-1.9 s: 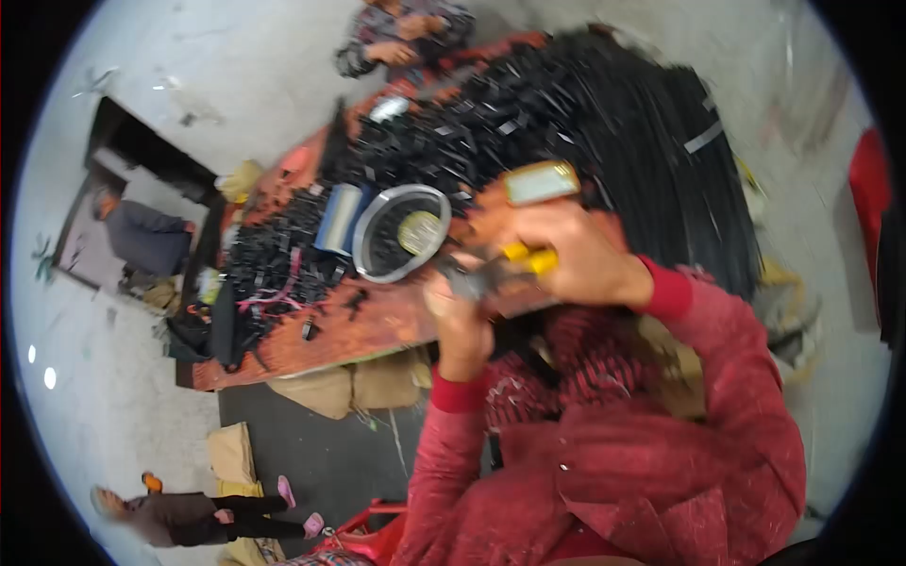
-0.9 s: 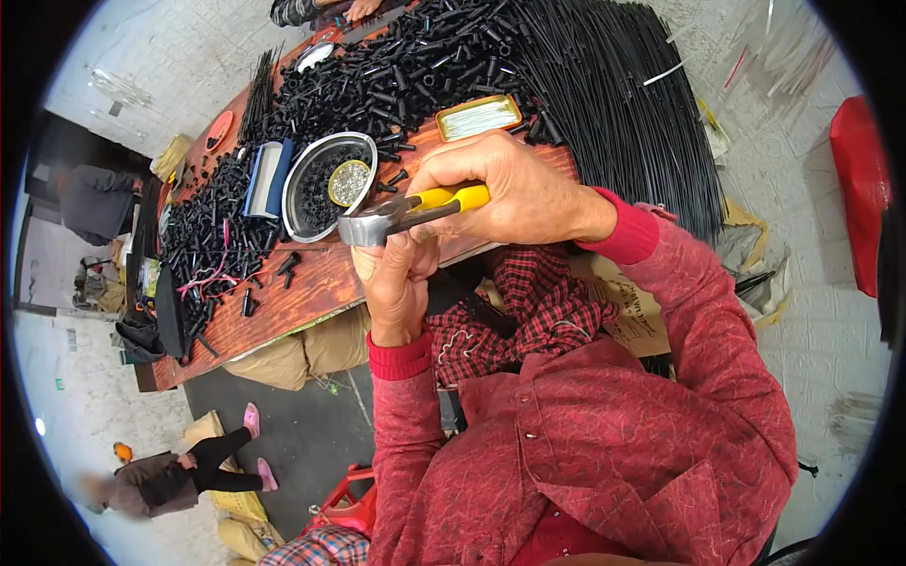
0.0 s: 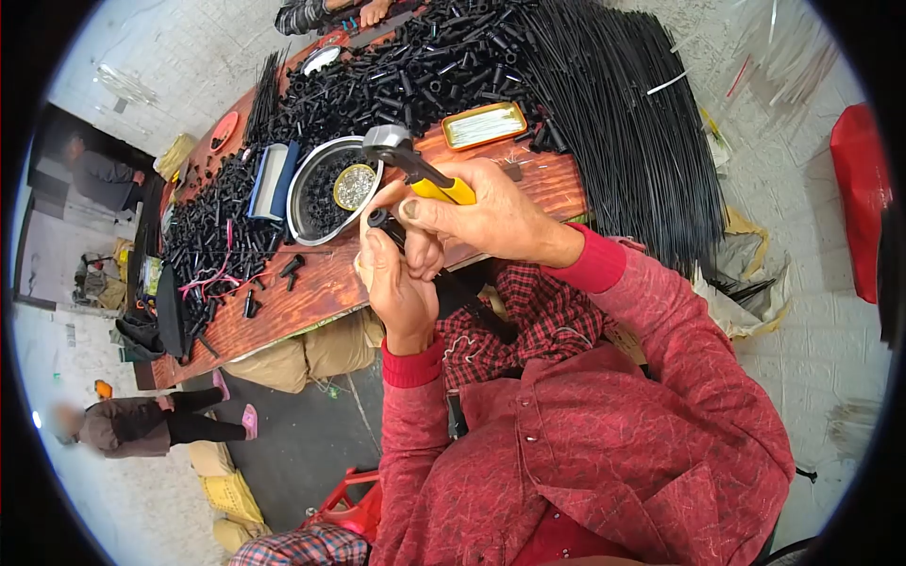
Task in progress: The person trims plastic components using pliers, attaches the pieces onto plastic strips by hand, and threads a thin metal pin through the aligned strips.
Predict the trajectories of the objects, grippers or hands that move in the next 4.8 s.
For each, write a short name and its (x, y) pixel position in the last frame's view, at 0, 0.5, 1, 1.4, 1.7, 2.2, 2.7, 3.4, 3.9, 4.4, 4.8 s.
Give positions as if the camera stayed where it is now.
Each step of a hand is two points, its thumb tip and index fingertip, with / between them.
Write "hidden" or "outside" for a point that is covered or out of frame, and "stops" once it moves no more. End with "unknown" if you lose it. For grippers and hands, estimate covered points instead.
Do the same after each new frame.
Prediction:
yellow-handled pliers: (422, 173) (424, 162) (423, 161) (413, 185) (404, 169) (475, 203) (462, 201) (462, 198) (483, 204) (471, 199) (433, 195)
black rib assembly with plastic end cap: (392, 231) (395, 221) (395, 222) (394, 221) (389, 217) (390, 218) (385, 217) (390, 208) (391, 215) (387, 214) (367, 206)
left hand: (361, 227)/(390, 182) (380, 217)/(397, 180) (378, 221)/(400, 182) (385, 225)/(396, 182) (382, 219)/(392, 170) (366, 223)/(393, 178) (371, 221)/(395, 189) (391, 206)/(400, 185) (382, 218)/(402, 190) (384, 210)/(396, 188) (363, 204)/(377, 177)
right hand: (408, 210)/(388, 209) (410, 198)/(392, 195) (410, 197)/(388, 206) (404, 205)/(399, 200) (392, 202)/(411, 206) (474, 230)/(498, 233) (464, 230)/(482, 239) (467, 215)/(489, 193) (451, 227)/(500, 260) (459, 226)/(510, 241) (451, 204)/(465, 195)

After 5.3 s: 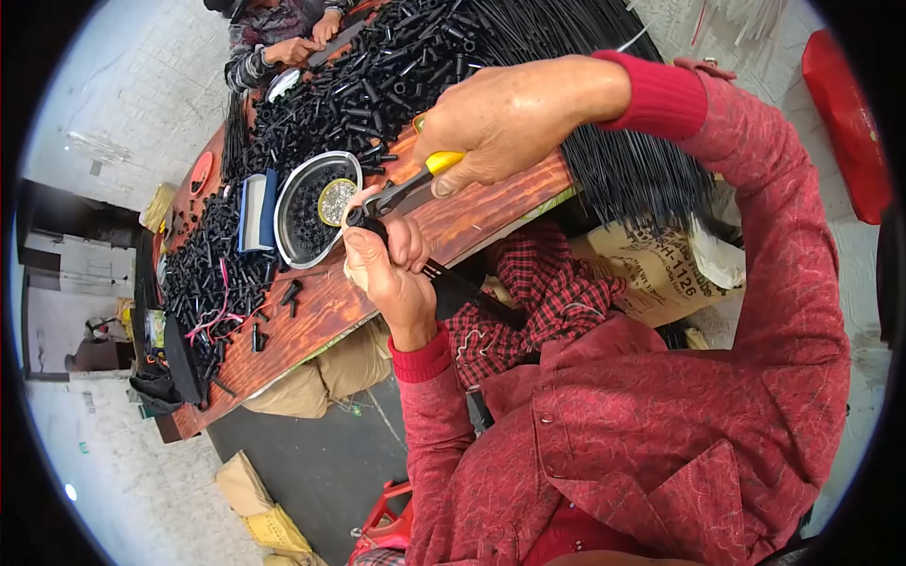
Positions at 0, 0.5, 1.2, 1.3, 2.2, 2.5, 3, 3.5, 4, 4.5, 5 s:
yellow-handled pliers: (425, 174) (427, 189) (489, 191) (488, 189) (481, 203) (472, 197) (489, 195) stops
black rib assembly with plastic end cap: (374, 229) (371, 226) (420, 223) (404, 267) (403, 354) (420, 318) hidden hidden hidden hidden hidden
left hand: (343, 230)/(374, 184) (356, 227)/(374, 190) (470, 290)/(474, 280) (435, 296)/(443, 288) (379, 359)/(367, 358) (419, 357)/(421, 352) (444, 321)/(444, 310) (475, 321)/(473, 309) (482, 320)/(480, 307) (479, 324)/(479, 312) (475, 327)/(475, 314)
right hand: (456, 189)/(444, 172) (456, 191)/(458, 171) (486, 212)/(482, 188) (482, 211)/(476, 185) (486, 217)/(475, 185) (493, 208)/(482, 177) (632, 74)/(640, 72) (621, 74)/(629, 78) (615, 57)/(618, 70) (609, 74)/(618, 81) (612, 50)/(612, 60)

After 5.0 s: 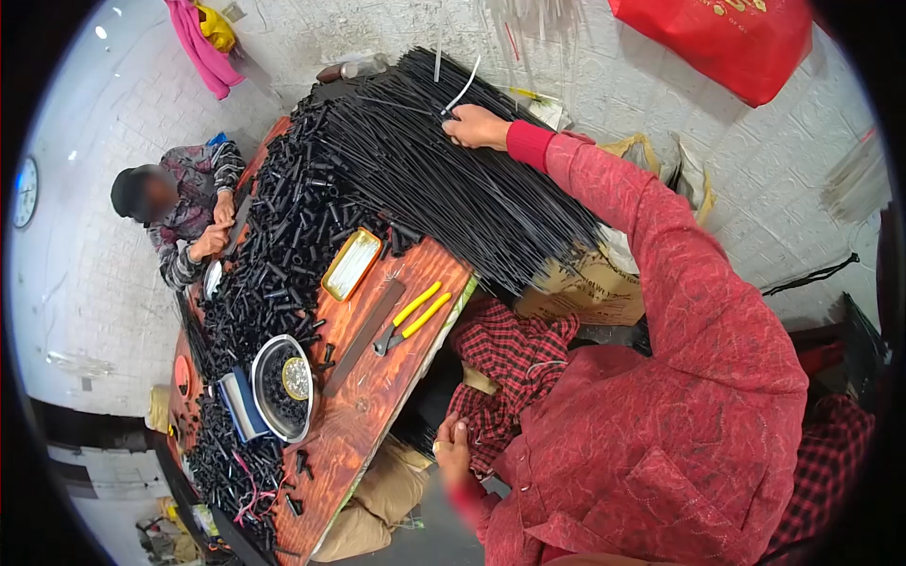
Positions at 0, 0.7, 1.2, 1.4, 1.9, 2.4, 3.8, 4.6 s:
bunch of thin black plastic strips: (450, 123) (350, 62) (287, 228) (289, 271) (254, 359) (420, 433) (459, 390) (461, 378)
left hand: (459, 426)/(455, 415) (460, 427)/(456, 417) (460, 430)/(455, 420) (461, 430)/(456, 421) (459, 434)/(460, 421) (483, 458)/(480, 432) (430, 388)/(440, 371) (445, 371)/(446, 360)
right hand: (442, 126)/(448, 135) (344, 55)/(343, 70) (200, 205)/(221, 220) (264, 285)/(288, 289) (253, 345)/(292, 382) (418, 439)/(425, 449) (450, 393)/(468, 410) (466, 375)/(471, 389)

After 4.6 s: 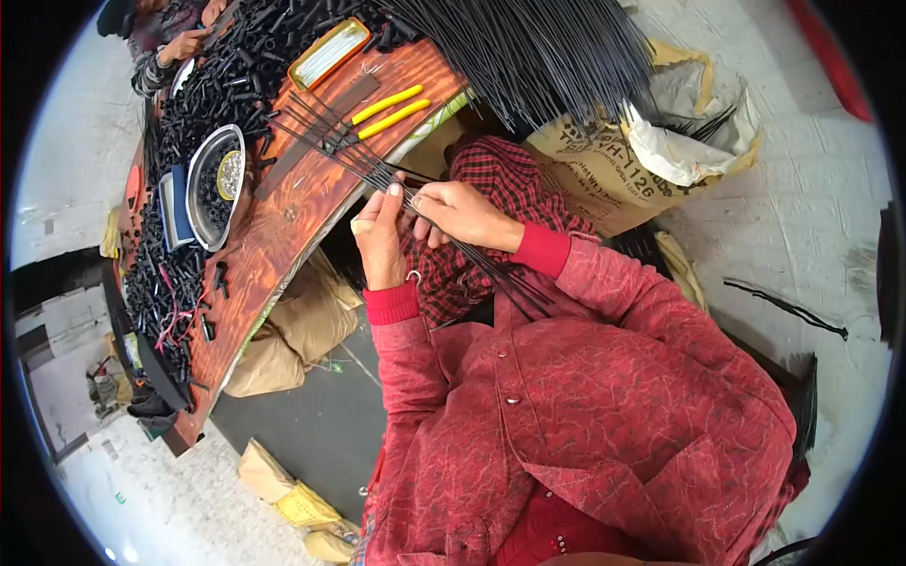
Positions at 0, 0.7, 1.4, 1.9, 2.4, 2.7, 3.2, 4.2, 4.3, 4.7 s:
bunch of thin black plastic strips: (411, 202) (399, 204) (392, 224) (388, 216) (389, 216) (393, 218) (395, 223) (396, 223) (393, 222) (386, 213)
single thin black plastic strip: hidden hidden hidden hidden outside outside (445, 188) (399, 213) hidden hidden
left hand: (393, 188)/(400, 177) (373, 187)/(381, 179) (363, 198)/(379, 187) (372, 199)/(375, 187) (372, 197)/(378, 187) (372, 197)/(378, 187) (378, 203)/(387, 194) (373, 200)/(384, 189) (371, 195)/(383, 185) (361, 183)/(373, 171)
right hand: (416, 199)/(418, 220) (396, 190)/(413, 205) (391, 204)/(391, 219) (418, 119)/(428, 137) outside outside (448, 186)/(455, 195) (400, 204)/(408, 206) (396, 200)/(404, 204) (375, 191)/(375, 211)

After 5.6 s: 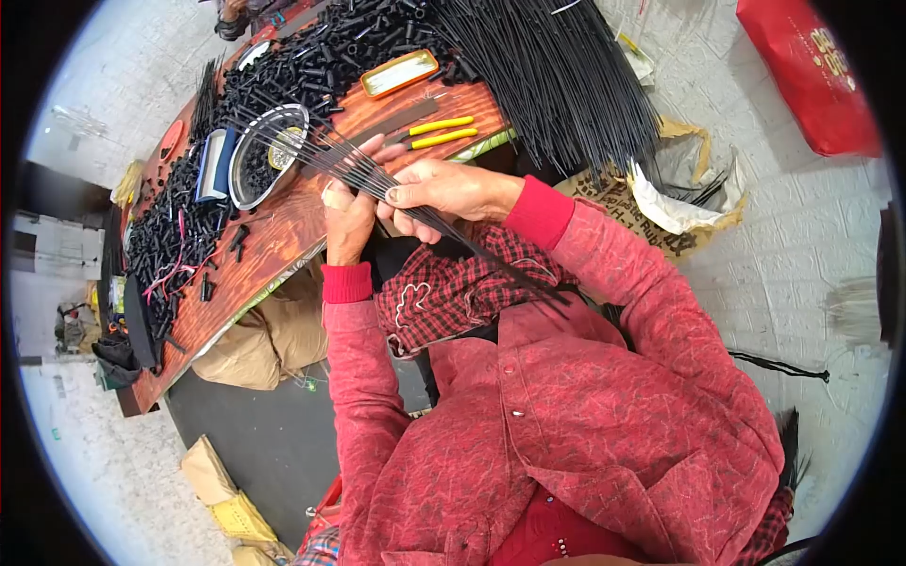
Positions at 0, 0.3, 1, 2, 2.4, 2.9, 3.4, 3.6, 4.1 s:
bunch of thin black plastic strips: (403, 202) (407, 201) (448, 173) (361, 170) (343, 151) (374, 193) (382, 185) stops
left hand: (380, 175)/(380, 140) (388, 180)/(395, 162) (432, 215)/(437, 204) (375, 145)/(376, 119) (363, 158)/(367, 122) (389, 186)/(397, 152) (411, 192)/(407, 146) (406, 192)/(407, 153) (401, 193)/(409, 153)
right hand: (387, 194)/(387, 215) (388, 191)/(385, 216) (407, 153)/(403, 183) (372, 170)/(374, 186) (359, 163)/(362, 174) (392, 206)/(392, 215) (401, 196)/(406, 212) (395, 201)/(399, 215) (396, 209)/(397, 215)

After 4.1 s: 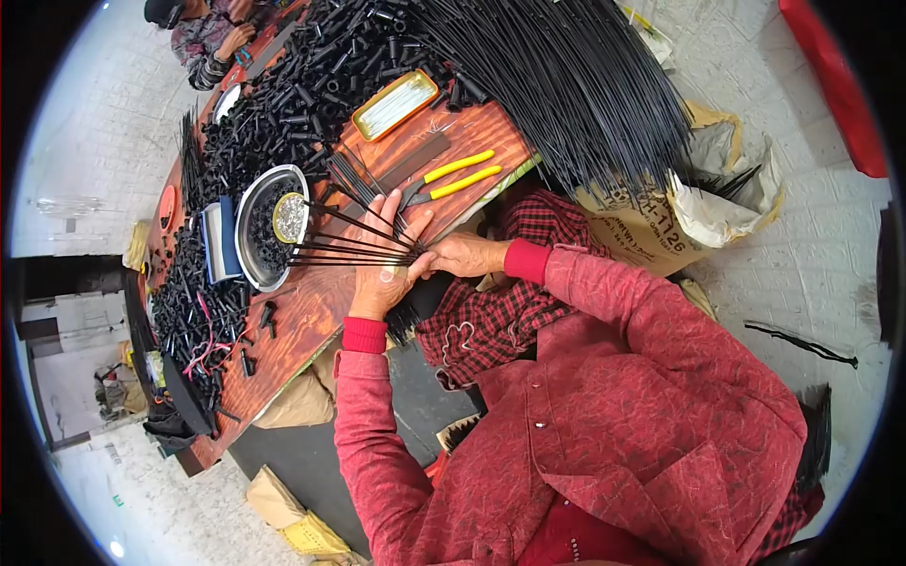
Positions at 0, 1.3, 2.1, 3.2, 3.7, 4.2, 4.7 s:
bunch of thin black plastic strips: (406, 252) (398, 267) (396, 261) (389, 260) (364, 238) (363, 245) (370, 268)
left hand: (431, 256)/(431, 214) (422, 256)/(417, 221) (424, 281)/(384, 219) (362, 251)/(364, 233) (359, 255)/(352, 234) (357, 255)/(354, 236) (350, 247)/(345, 228)
right hand: (427, 268)/(428, 270) (404, 283)/(370, 247) (383, 272)/(371, 250) (395, 273)/(398, 240) (387, 110)/(387, 108) (387, 104)/(388, 104) (359, 183)/(340, 186)

